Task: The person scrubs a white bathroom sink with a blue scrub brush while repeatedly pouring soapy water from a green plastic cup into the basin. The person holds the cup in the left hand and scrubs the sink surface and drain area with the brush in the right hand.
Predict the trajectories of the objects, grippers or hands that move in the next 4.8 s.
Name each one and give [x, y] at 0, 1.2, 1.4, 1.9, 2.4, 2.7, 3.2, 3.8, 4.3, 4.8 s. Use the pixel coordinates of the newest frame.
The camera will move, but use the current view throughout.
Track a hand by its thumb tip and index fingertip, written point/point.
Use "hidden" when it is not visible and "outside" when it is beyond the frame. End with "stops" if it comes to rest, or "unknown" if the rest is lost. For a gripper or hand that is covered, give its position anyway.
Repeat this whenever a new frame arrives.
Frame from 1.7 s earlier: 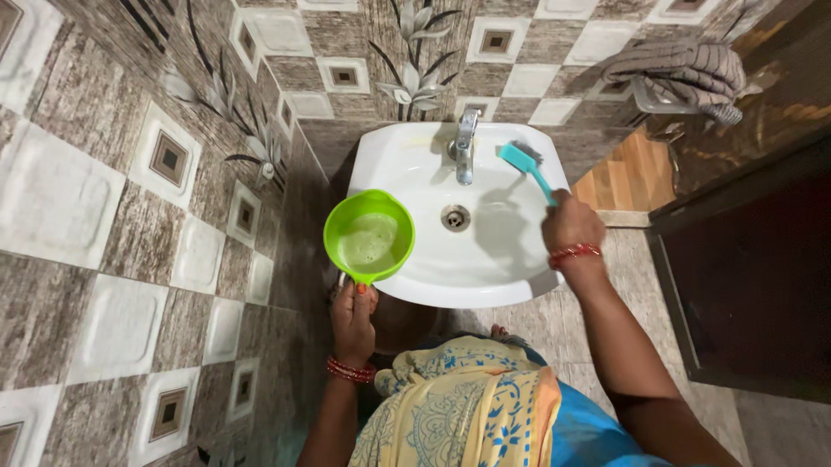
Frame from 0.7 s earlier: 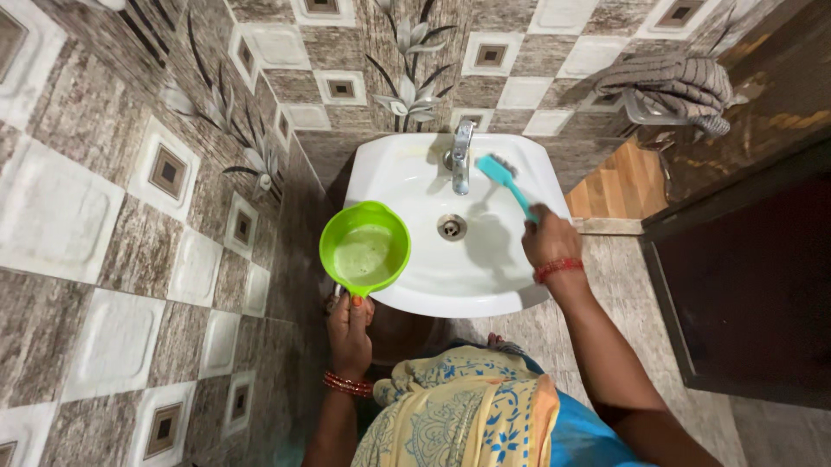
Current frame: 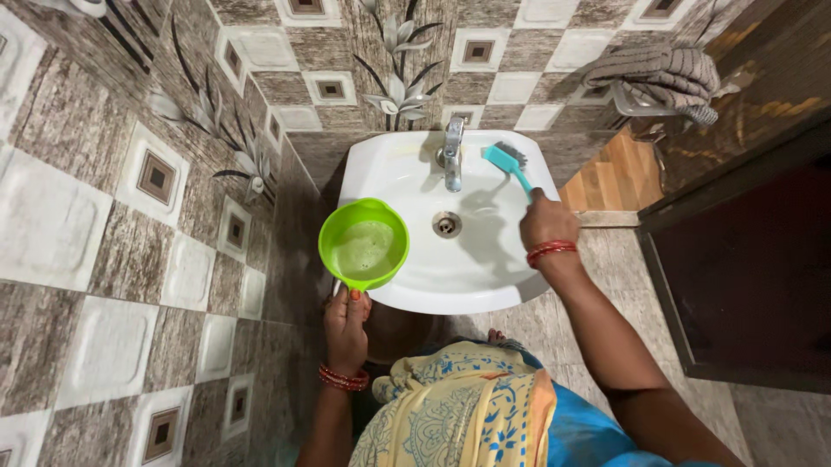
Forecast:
green plastic cup: [364, 244] [344, 256] stops
blue scrub brush: [514, 169] [514, 154] [426, 178] [403, 178] [399, 199] [403, 193] [405, 183] [408, 190] [407, 213] [420, 202]
left hand: [356, 290]/[366, 306] [350, 306]/[363, 323] stops
right hand: [532, 207]/[537, 201] [558, 206]/[559, 186] [473, 226]/[463, 202] [432, 232]/[429, 204] [437, 243]/[427, 219] [439, 239]/[431, 217] [441, 236]/[433, 208] [436, 242]/[434, 210] [446, 257]/[438, 235] [457, 207]/[458, 206]

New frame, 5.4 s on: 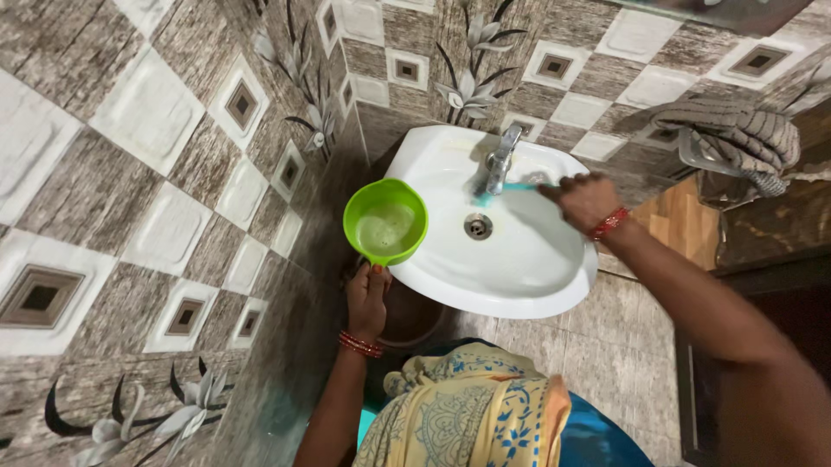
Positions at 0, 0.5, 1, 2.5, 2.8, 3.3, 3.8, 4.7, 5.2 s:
green plastic cup: [386, 222] [386, 224] [386, 226] [373, 230] [372, 228] [375, 229] [361, 272] [340, 273] [332, 275]
blue scrub brush: [508, 188] [524, 191] [534, 202] [439, 253] [439, 213] [448, 177] [477, 175] [399, 236] [423, 255]
left hand: [377, 266]/[384, 285] [377, 268]/[384, 287] [376, 271]/[383, 289] [362, 277]/[374, 291] [363, 276]/[374, 291] [365, 277]/[376, 291] [335, 314]/[349, 333] [306, 324]/[319, 344] [295, 320]/[306, 346]
right hand: [558, 197]/[537, 186] [576, 197]/[551, 187] [583, 213]/[568, 203] [476, 269]/[473, 265] [467, 237]/[468, 232] [471, 161]/[477, 160] [474, 141]/[479, 142] [426, 230]/[430, 227] [448, 246]/[450, 241]

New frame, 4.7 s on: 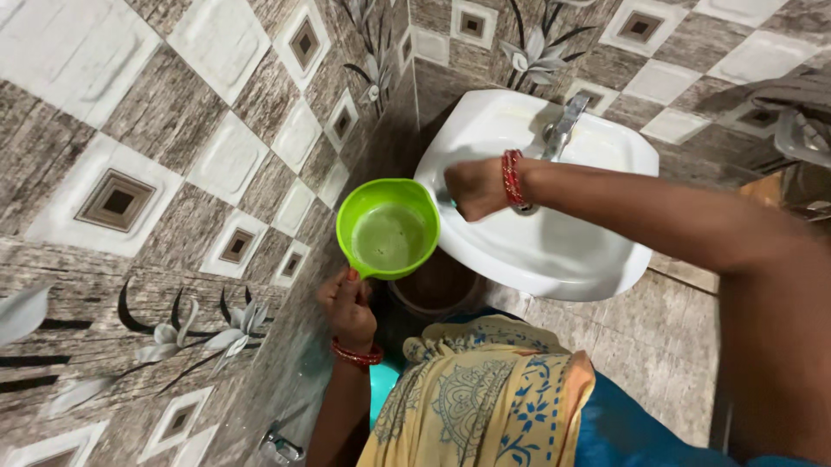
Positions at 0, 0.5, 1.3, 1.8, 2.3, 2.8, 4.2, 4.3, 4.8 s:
green plastic cup: [388, 228] [381, 228] [437, 220] [433, 214] [431, 213] [426, 217] stops
blue scrub brush: [448, 200] [470, 221] [573, 259] [610, 253] [617, 267] [611, 234] [584, 193] [543, 169] [570, 190]
left hand: [352, 273]/[362, 294] [344, 267]/[351, 294] [404, 253]/[403, 277] [409, 257]/[415, 276] [412, 259]/[421, 275] [407, 261]/[416, 278] stops
right hand: [476, 196]/[481, 193] [497, 215]/[500, 210] [603, 284]/[598, 275] [653, 279]/[640, 273] [679, 289]/[654, 276] [666, 250]/[644, 242] [631, 214]/[609, 195] [605, 193]/[574, 169] [620, 215]/[596, 196]

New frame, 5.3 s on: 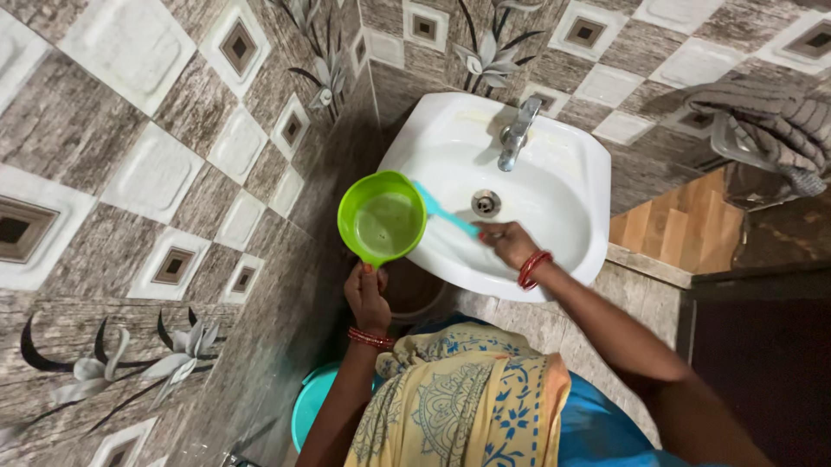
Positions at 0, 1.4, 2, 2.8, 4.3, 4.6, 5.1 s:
blue scrub brush: [441, 213] [450, 233] [511, 240] [530, 236] [541, 210] [507, 199] [497, 196]
right hand: [480, 237]/[473, 225] [482, 265]/[476, 246] [529, 289]/[534, 267] [559, 269]/[549, 250] [561, 241]/[557, 227] [532, 232]/[527, 214] [521, 228]/[516, 212]

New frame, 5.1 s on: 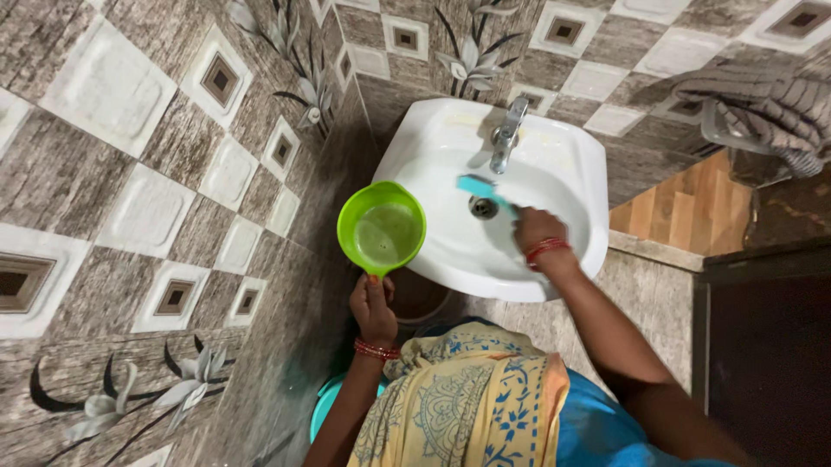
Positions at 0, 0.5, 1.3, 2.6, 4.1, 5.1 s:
blue scrub brush: [490, 193] [488, 191] [495, 192] [522, 228] [543, 262] [560, 229]
left hand: [370, 278]/[389, 286] [372, 276]/[389, 282] [370, 274]/[388, 280] [386, 272]/[402, 277] stops
right hand: [516, 224]/[510, 208] [514, 222]/[508, 206] [524, 223]/[519, 203] [550, 260]/[544, 242] [590, 282]/[577, 268] [600, 244]/[596, 244]

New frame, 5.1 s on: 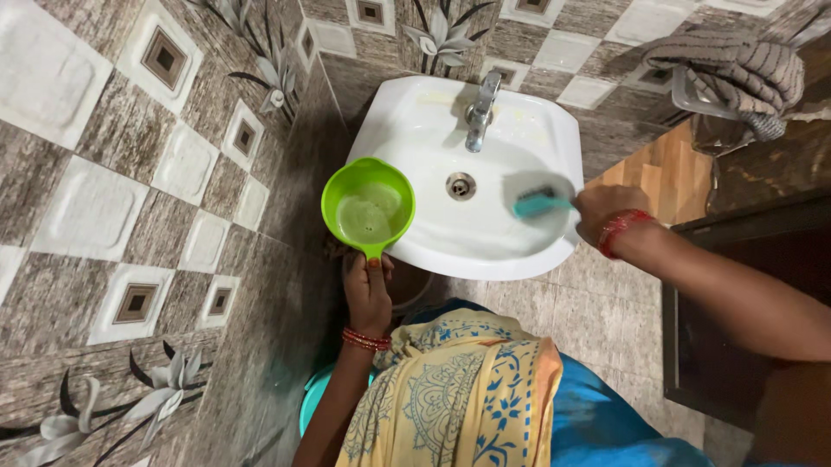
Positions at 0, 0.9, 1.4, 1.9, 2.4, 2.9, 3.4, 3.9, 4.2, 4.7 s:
blue scrub brush: [547, 202] [542, 192] [546, 189] [528, 210] [501, 214] [465, 229] [439, 233] [438, 215] [432, 217] [432, 213]
right hand: [588, 215]/[583, 215] [586, 214]/[574, 197] [590, 211]/[578, 194] [561, 244]/[558, 224] [526, 253]/[527, 240] [499, 257]/[495, 240] [478, 256]/[470, 241] [470, 234]/[461, 219] [459, 235]/[449, 219] [454, 229]/[448, 214]

